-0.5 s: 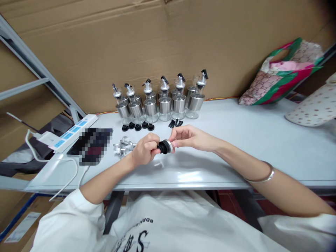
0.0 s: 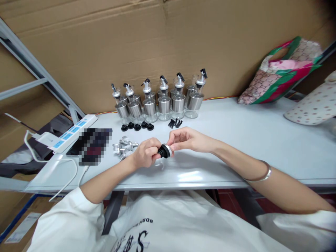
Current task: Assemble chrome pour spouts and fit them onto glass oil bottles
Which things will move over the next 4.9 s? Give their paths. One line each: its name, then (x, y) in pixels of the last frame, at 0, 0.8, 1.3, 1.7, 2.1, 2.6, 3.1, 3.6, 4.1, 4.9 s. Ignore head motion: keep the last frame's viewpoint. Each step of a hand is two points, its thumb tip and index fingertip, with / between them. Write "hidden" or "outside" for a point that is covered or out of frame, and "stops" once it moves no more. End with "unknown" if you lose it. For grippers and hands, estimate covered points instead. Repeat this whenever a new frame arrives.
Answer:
chrome pour spout: (169, 150) (167, 150) (165, 137) (166, 136) (167, 137) (168, 136) (167, 138) stops
black round stopper: (164, 151) (163, 151) (164, 142) (166, 140) (167, 141) (168, 140) (167, 143) stops
left hand: (159, 158)/(155, 158) (159, 158)/(157, 157) (166, 150)/(165, 138) (169, 146)/(162, 144) (168, 147)/(162, 145) (167, 145)/(164, 144) (168, 147)/(163, 147) (165, 149)/(160, 147) (162, 151)/(159, 148) (164, 148)/(158, 146)
right hand: (171, 150)/(170, 148) (168, 151)/(170, 150) (168, 138)/(165, 139) (167, 142)/(166, 137) (168, 146)/(167, 138) (172, 145)/(164, 136) (170, 149)/(169, 140) (169, 150)/(168, 140) (171, 151)/(169, 145) (171, 148)/(169, 142)

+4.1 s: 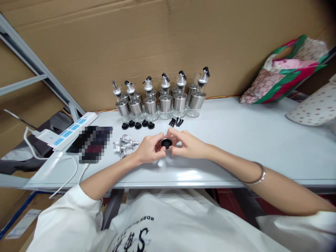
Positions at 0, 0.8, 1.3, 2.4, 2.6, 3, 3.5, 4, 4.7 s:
black round stopper: (166, 143) (167, 141) (169, 140) (166, 141) (167, 140) (164, 142) (165, 143) (162, 143) (159, 142)
left hand: (163, 150)/(159, 147) (165, 146)/(159, 145) (169, 148)/(165, 139) (166, 146)/(163, 137) (168, 145)/(166, 135) (167, 145)/(170, 137) (167, 143)/(170, 141) (164, 142)/(169, 139) (160, 141)/(161, 140)
right hand: (172, 150)/(170, 144) (172, 147)/(170, 141) (173, 148)/(173, 138) (169, 138)/(169, 129) (170, 137)/(170, 129) (174, 127)/(175, 128) (184, 125)/(180, 125) (187, 122)/(183, 122) (180, 124)/(179, 125)

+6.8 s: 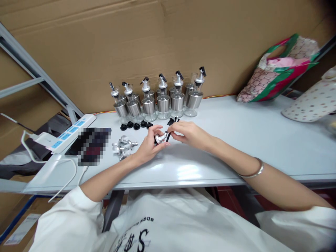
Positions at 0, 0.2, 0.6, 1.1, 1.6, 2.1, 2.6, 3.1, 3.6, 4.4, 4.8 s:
chrome pour spout: (160, 139) (160, 139) (160, 141) (160, 141) (161, 145) (161, 144) (162, 147) stops
black spout lever cap: (169, 136) (168, 137) (167, 140) (168, 139) (168, 143) (168, 142) (170, 146) (171, 150) (171, 149) (171, 146) (170, 146)
left hand: (169, 143)/(161, 128) (169, 144)/(161, 128) (170, 148)/(161, 130) (169, 146)/(162, 133) (172, 153)/(163, 138) (172, 154)/(163, 134) (170, 162)/(164, 138) (172, 166)/(163, 143) (170, 157)/(163, 144) (167, 154)/(163, 145) (168, 154)/(161, 143)
right hand: (172, 133)/(169, 135) (172, 134)/(169, 136) (168, 142)/(170, 141) (169, 143)/(165, 136) (168, 145)/(165, 141) (168, 145)/(166, 140) (172, 148)/(167, 143) (174, 153)/(174, 146) (172, 154)/(174, 147) (175, 155)/(169, 144) (172, 151)/(169, 147)

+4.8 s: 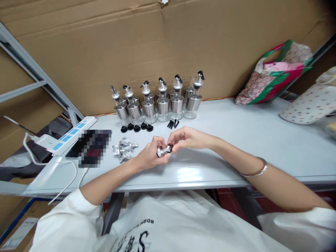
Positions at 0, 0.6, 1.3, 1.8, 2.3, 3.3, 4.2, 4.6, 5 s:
black spout lever cap: (170, 148) (169, 144) (166, 142) stops
left hand: (168, 156)/(161, 145) (171, 147)/(164, 143) (163, 143)/(166, 141) (161, 138)/(166, 141) (165, 133)/(168, 143) (161, 129)/(163, 150) (164, 150)/(164, 151) (165, 149)/(164, 149) (165, 143)/(166, 149)
right hand: (172, 153)/(169, 148) (170, 148)/(171, 147) (168, 145)/(168, 141) (169, 146)/(169, 141) (168, 145)/(169, 141) (166, 147)/(167, 147) (169, 148)/(166, 143) (170, 141)/(169, 141) (169, 144)/(169, 142)

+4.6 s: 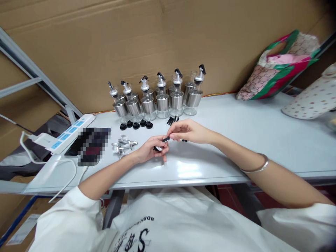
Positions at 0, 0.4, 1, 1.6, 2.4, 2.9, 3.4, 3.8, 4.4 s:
left hand: (165, 146)/(164, 146) (165, 140)/(165, 146) (167, 140)/(166, 148) (168, 140)/(167, 149) (167, 142)/(167, 147) (164, 139)/(168, 144) (165, 139)/(165, 146) (167, 147)/(167, 148) (167, 148)/(171, 148)

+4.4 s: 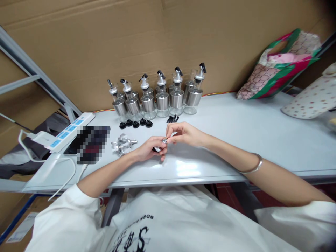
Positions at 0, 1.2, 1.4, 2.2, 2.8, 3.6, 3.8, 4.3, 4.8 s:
chrome pour spout: (163, 143) (161, 144) (161, 144) (166, 144) (165, 143) (170, 120) (172, 117) (176, 116) (177, 113)
black round stopper: (155, 150) (158, 147) (158, 147) (159, 145) (161, 143) (165, 119) (166, 116) (170, 114) (171, 112)
black spout lever cap: (165, 140) (168, 142) (168, 141) (175, 143) (172, 147) (184, 121) (185, 118) (189, 116) (190, 115)
left hand: (166, 147)/(171, 146) (173, 154)/(163, 140) (173, 150)/(164, 140) (170, 148)/(166, 142) (168, 156)/(167, 138) (140, 117)/(139, 104) (141, 115)/(139, 103) (98, 76)/(111, 85) unknown
right hand: (166, 143)/(170, 141) (170, 146)/(167, 141) (170, 145)/(167, 139) (173, 125)/(171, 140) (165, 143)/(183, 146) (174, 118)/(183, 128) (177, 114)/(185, 124) (180, 112)/(188, 124) (182, 111)/(188, 123)

